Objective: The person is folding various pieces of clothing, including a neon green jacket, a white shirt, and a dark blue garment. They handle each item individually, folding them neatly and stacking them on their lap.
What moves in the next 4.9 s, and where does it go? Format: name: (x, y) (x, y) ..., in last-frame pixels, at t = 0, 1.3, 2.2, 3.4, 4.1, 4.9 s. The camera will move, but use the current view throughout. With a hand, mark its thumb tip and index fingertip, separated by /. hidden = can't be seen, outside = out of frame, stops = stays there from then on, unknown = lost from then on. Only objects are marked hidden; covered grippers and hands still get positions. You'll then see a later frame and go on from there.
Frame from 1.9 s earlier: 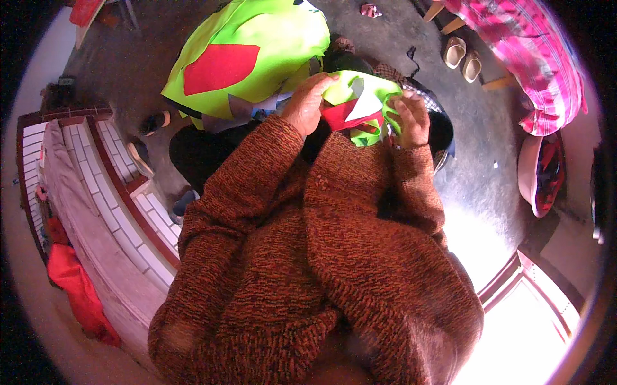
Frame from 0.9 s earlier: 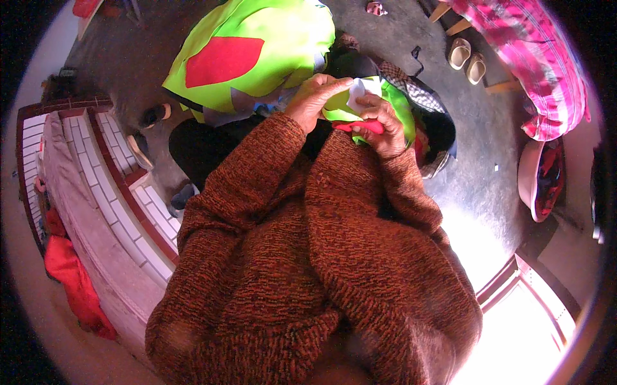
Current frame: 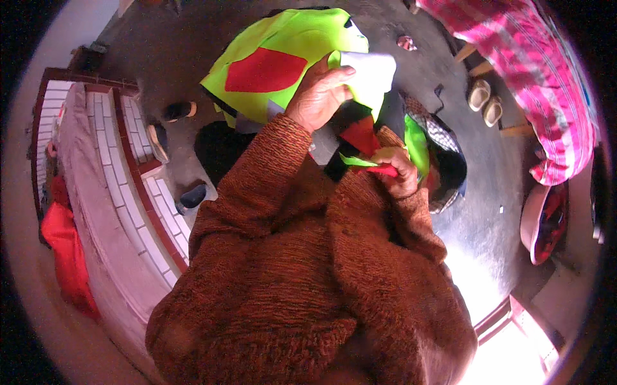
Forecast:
white and neon green fabric pieces: (366, 75) (307, 63) (312, 62) stops
bunch of small red and green scraps: (368, 152) (388, 143) (404, 155) (393, 153) (398, 171) (398, 171)
crumpled neon green scraps: (416, 142) (416, 142) (416, 142) (416, 142) (416, 142) (405, 121)
left hand: (350, 68)/(357, 51) (297, 80)/(288, 68) (373, 159)/(380, 131) (380, 157)/(396, 134) (375, 162)/(393, 147) (365, 176)/(389, 154)
right hand: (374, 169)/(378, 163) (426, 144)/(412, 132) (441, 156)/(436, 148) (397, 159)/(404, 150) (407, 160)/(420, 149) (393, 120)/(390, 116)

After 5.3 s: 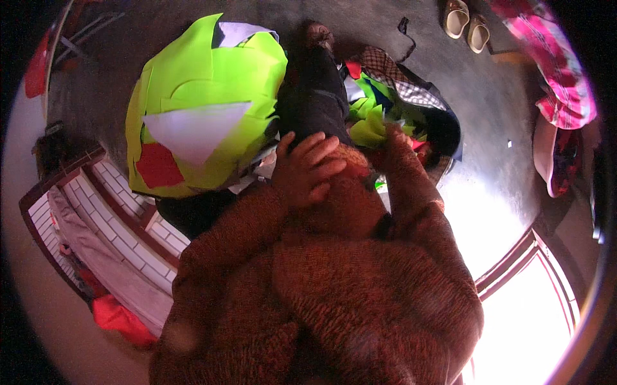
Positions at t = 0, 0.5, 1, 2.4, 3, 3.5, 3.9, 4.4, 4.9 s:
crumpled neon green scraps: (372, 127) (380, 132) (385, 114) hidden hidden hidden hidden hidden hidden
large neon green fabric piece: hidden hidden hidden (407, 158) (394, 147) (383, 143) (381, 153) (381, 149) (387, 154)
long red fabric strip: hidden hidden hidden (420, 138) (405, 132) (402, 129) hidden hidden hidden
pale pink fabric with small scraps: hidden hidden hidden (472, 149) (435, 139) (414, 144) (397, 148) (395, 143) hidden
left hand: (327, 184)/(341, 164) (324, 176)/(337, 157) stops
right hand: (364, 140)/(370, 118) (384, 152)/(391, 131) (395, 149)/(402, 130) (442, 156)/(426, 139) (402, 162)/(404, 156) (404, 151)/(420, 125) (377, 155)/(385, 130) (388, 158)/(392, 136) (392, 161)/(395, 142)

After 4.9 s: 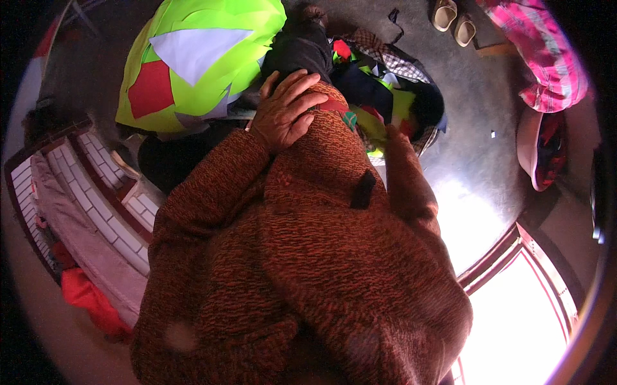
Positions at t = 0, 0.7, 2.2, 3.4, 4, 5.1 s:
large neon green fabric piece: (372, 125) (410, 36) (337, 117) (243, 90) hidden hidden
long red fabric strip: hidden hidden (259, 108) (237, 52) stops
pale pink fabric with small scraps: hidden hidden (299, 107) (280, 118) stops
left hand: (309, 116)/(322, 97) (317, 116)/(319, 85) (268, 97)/(274, 73) (229, 83)/(254, 74) (227, 82)/(255, 71) (229, 79)/(260, 69)
right hand: (377, 132)/(380, 115) (422, 50)/(433, 32) (342, 136)/(345, 118) (321, 83)/(317, 69) (299, 140)/(286, 94) (303, 124)/(289, 95)

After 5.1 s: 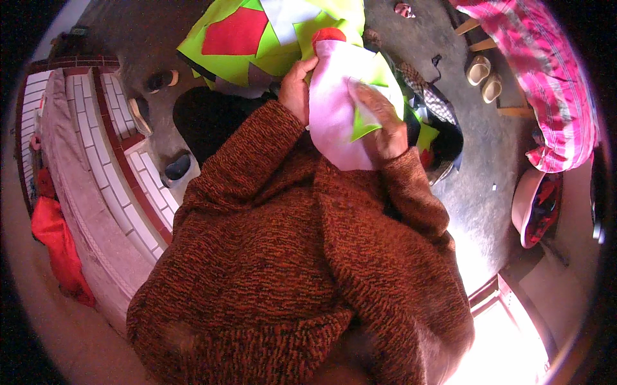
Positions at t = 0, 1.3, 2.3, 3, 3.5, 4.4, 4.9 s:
large neon green fabric piece: hidden (343, 77) outside (270, 14) (275, 19) stops
long red fabric strip: (329, 36) (388, 110) (405, 134) (404, 133) (400, 131) (388, 118) (371, 117)
pale pink fabric with small scraps: (349, 106) (378, 121) (394, 116) (392, 114) (387, 111) (373, 141) (369, 143)
left hand: (314, 56)/(341, 60) (320, 66)/(341, 63) outside (232, 20)/(199, 10) (250, 22)/(221, 0) (384, 102)/(380, 86) (374, 93)/(385, 73)
right hand: (364, 118)/(364, 88) (400, 97)/(382, 90) (406, 118)/(394, 110) (408, 118)/(396, 108) (411, 112)/(395, 97) (401, 102)/(388, 88) (367, 108)/(371, 89)

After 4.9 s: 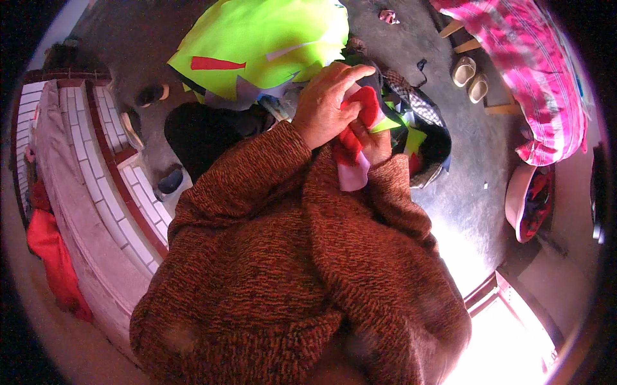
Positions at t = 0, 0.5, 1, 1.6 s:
long red fabric strip: (357, 123) (345, 114) outside outside
pale pink fabric with small scraps: (357, 149) (363, 143) (357, 125) (356, 123)
left hand: (358, 100)/(368, 80) (334, 76)/(340, 68) outside outside
right hand: (353, 115)/(356, 96) (358, 115)/(352, 103) (368, 112)/(361, 102) (368, 112)/(360, 102)

